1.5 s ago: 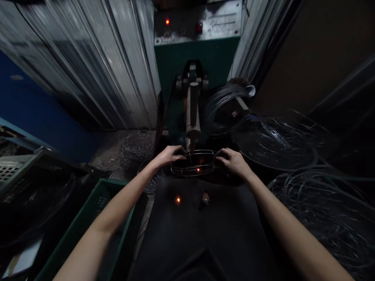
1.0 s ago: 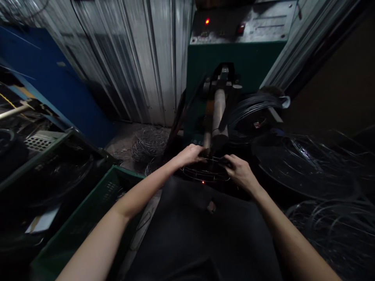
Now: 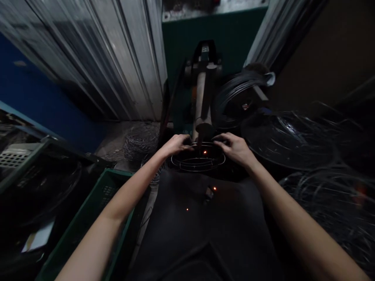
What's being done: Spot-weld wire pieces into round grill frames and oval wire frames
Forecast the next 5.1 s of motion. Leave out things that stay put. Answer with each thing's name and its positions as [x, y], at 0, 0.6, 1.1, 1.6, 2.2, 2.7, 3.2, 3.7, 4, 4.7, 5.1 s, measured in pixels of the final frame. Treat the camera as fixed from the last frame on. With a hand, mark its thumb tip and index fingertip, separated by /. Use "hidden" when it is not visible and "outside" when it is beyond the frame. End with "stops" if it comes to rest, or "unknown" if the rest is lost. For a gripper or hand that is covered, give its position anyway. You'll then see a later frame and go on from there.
round wire grill frame: [198, 158] [202, 157] [200, 158] [203, 159] [196, 156] [196, 159] [200, 170] [207, 184] [210, 176] [197, 160] [195, 160]
left hand: [195, 150]/[192, 145] [186, 153]/[184, 149] [195, 151]/[195, 145] [197, 153]/[196, 149] [194, 149]/[194, 146] [194, 148]/[193, 147] [190, 164]/[190, 161] [205, 175]/[206, 169] [202, 171]/[204, 166] [193, 157]/[194, 151] [194, 157]/[194, 151]
right hand: [217, 144]/[214, 142] [223, 152]/[222, 152] [210, 154]/[210, 155] [212, 151]/[213, 152] [209, 147]/[209, 148] [212, 148]/[213, 147] [227, 164]/[227, 162] [218, 174]/[220, 176] [218, 170]/[217, 171] [207, 151]/[210, 154] [207, 151]/[209, 153]

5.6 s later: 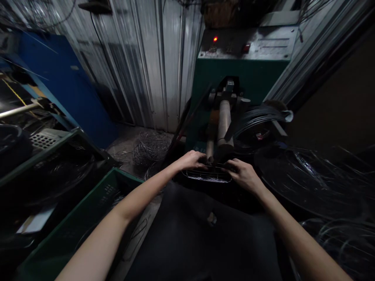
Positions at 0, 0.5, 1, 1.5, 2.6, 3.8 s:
round wire grill frame: [207, 173] [209, 175] [217, 196] [226, 211] [226, 218] [210, 173]
left hand: [207, 168]/[206, 164] [208, 166]/[205, 162] [200, 187]/[199, 184] [223, 209]/[226, 193] [210, 212]/[214, 215] [204, 164]/[204, 161]
right hand: [222, 166]/[223, 169] [231, 165]/[229, 163] [249, 195]/[239, 192] [242, 209]/[236, 209] [241, 223]/[239, 228] [224, 165]/[221, 168]

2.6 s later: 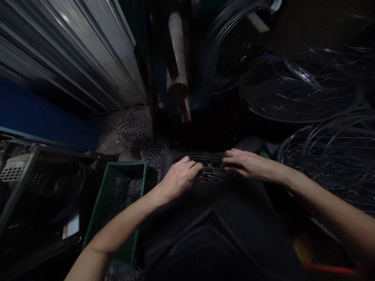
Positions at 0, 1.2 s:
round wire grill frame: [210, 169] [184, 133]
left hand: [193, 171]/[198, 171] [174, 126]/[174, 123]
right hand: [224, 167]/[225, 171] [196, 116]/[195, 121]

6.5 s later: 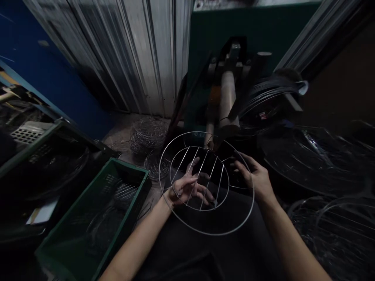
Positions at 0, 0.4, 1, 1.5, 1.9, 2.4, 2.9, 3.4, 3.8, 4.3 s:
round wire grill frame: [203, 180] [201, 180] [197, 176] [198, 172] [194, 167] [195, 173] [194, 173] [193, 176] [196, 182] [218, 202]
left hand: [197, 179]/[199, 157] [194, 165]/[200, 154] [191, 161]/[195, 149] [192, 158]/[194, 145] [195, 152]/[200, 146] [195, 162]/[195, 149] [191, 152]/[197, 155] [188, 160]/[191, 165] [188, 166]/[194, 174] [204, 206]/[222, 224]
right hand: [234, 162]/[234, 154] [223, 151]/[225, 151] [221, 147]/[225, 148] [222, 144]/[225, 145] [231, 150]/[231, 147] [225, 148]/[227, 149] [220, 142]/[224, 142] [252, 179]/[247, 176] [253, 225]/[250, 205] [250, 206]/[238, 195]

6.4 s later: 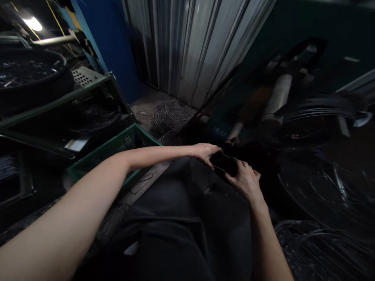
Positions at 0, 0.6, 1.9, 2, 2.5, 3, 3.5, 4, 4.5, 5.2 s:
round wire grill frame: [221, 170] [222, 171] [222, 170] [223, 170] [219, 172] [216, 183] [218, 164] [189, 138] [189, 138] [195, 147]
left hand: [214, 169]/[222, 153] [214, 168]/[222, 155] [209, 158]/[217, 147] [209, 158]/[216, 147] [207, 164]/[215, 151] [204, 188]/[215, 171] [204, 171]/[206, 155] [166, 143]/[162, 140] [165, 145]/[163, 146] [170, 154]/[168, 154]
right hand: [227, 171]/[231, 158] [227, 172]/[230, 160] [233, 169]/[234, 157] [233, 168]/[235, 158] [232, 174]/[233, 162] [226, 194]/[231, 180] [222, 213]/[234, 203] [202, 212]/[208, 201] [201, 211]/[204, 201] [200, 191]/[198, 183]

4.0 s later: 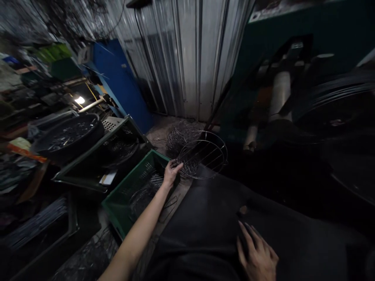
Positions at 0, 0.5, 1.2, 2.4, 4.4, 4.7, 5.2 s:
round wire grill frame: [202, 155] [202, 154] [209, 161] [227, 182] [257, 217] stops
left hand: [182, 164]/[178, 161] [181, 165]/[180, 166] [187, 174]/[186, 174] [199, 185]/[191, 169] [276, 193]/[285, 188] outside outside
right hand: [240, 239]/[243, 223] [239, 237]/[239, 223] [228, 210]/[224, 201] [271, 209]/[271, 205] outside outside outside

